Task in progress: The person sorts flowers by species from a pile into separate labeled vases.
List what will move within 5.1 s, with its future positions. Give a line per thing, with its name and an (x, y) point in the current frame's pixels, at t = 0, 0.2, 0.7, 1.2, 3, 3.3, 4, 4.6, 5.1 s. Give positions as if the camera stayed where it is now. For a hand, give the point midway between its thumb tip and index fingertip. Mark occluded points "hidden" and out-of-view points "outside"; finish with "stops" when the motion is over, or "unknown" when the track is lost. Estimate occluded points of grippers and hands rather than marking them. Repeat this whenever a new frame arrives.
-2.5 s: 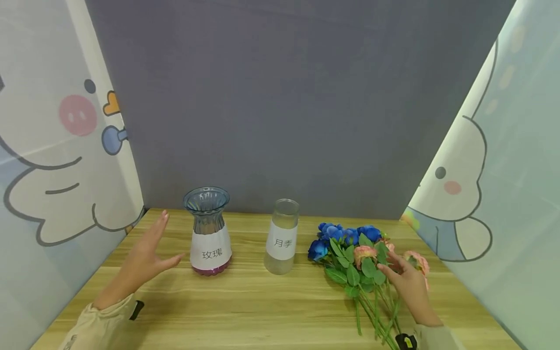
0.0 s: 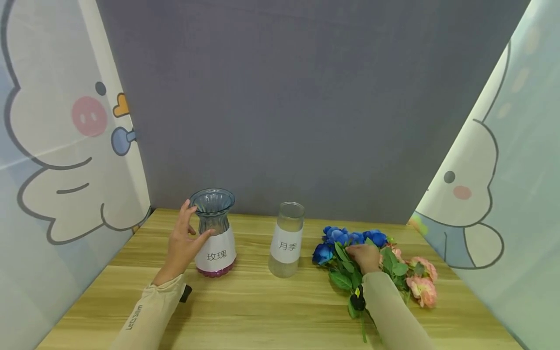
light blue rose: (339, 236) (339, 236) (339, 237) (337, 237) (386, 198) (402, 192) (423, 207) (423, 224) (399, 232)
right hand: (350, 254) (347, 256) (346, 258) (350, 260) (384, 215) (396, 204) (411, 214) (408, 229) (383, 233)

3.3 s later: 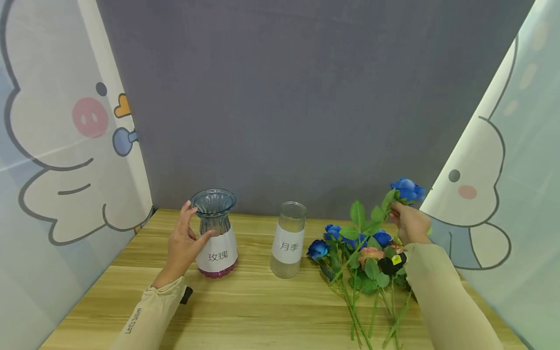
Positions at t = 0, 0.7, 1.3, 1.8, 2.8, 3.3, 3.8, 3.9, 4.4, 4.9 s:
light blue rose: (405, 192) (427, 207) (427, 224) (402, 232) (379, 187) (361, 159) (332, 145) (330, 142) (298, 140) (272, 132)
right hand: (400, 204) (414, 214) (412, 229) (386, 234) (358, 187) (338, 165) (309, 159) (306, 158) (279, 156) (256, 151)

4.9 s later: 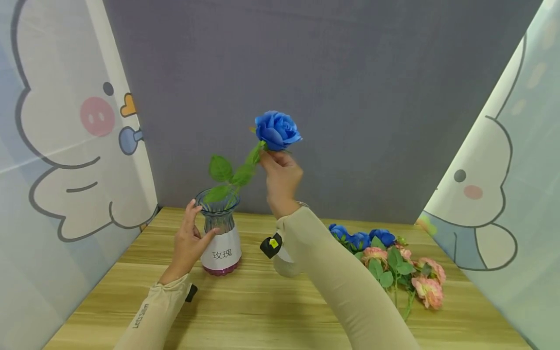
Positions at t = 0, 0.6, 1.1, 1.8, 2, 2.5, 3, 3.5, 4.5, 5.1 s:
light blue rose: (276, 131) (250, 155) (247, 171) (244, 179) stops
dark blue rose: (321, 249) (321, 249) (321, 249) (321, 249) (321, 249) (321, 249) (321, 249) (322, 248) (323, 247) (333, 230)
right hand: (260, 151) (241, 175) (236, 193) (236, 201) (238, 212) (267, 266) (320, 258) (327, 265) (338, 269) (341, 253)

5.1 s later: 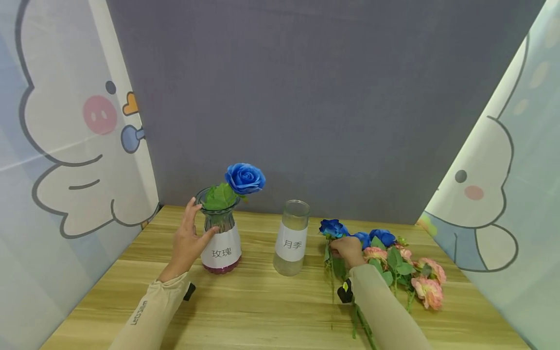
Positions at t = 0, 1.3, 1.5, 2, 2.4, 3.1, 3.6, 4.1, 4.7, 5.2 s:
dark blue rose: (333, 229) (356, 201) (368, 202) (385, 205) (372, 208) (336, 183) (297, 162) (260, 160) (230, 183) (216, 202)
right hand: (341, 252) (347, 216) (356, 214) (366, 214) (351, 215) (313, 188) (272, 173) (247, 180) (227, 201) (227, 205)

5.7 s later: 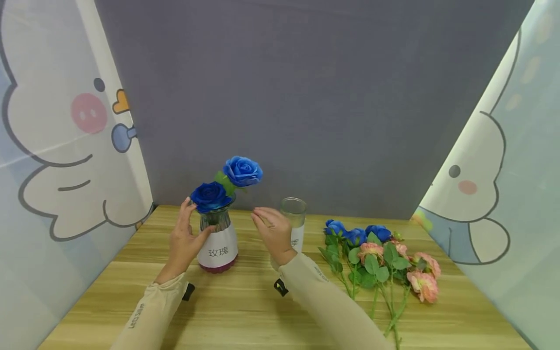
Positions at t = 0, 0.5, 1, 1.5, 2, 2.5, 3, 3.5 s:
light blue rose: (334, 228) (334, 228) (334, 228) (334, 228) (334, 228) (332, 232) (333, 223) (355, 200)
right hand: (249, 215) (289, 229) (332, 222) (343, 240) (345, 254) (338, 254) (334, 244) (352, 216)

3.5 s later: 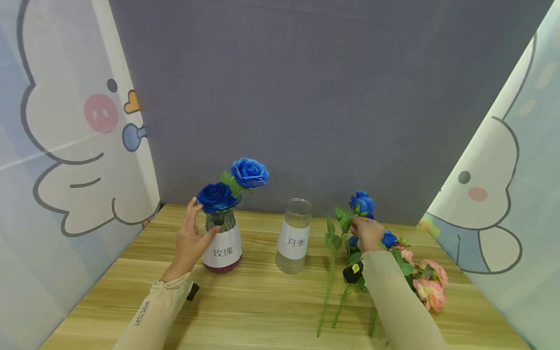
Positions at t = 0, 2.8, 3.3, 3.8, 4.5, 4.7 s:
light blue rose: (361, 204) hidden (378, 230) (388, 206) (342, 138) (317, 137)

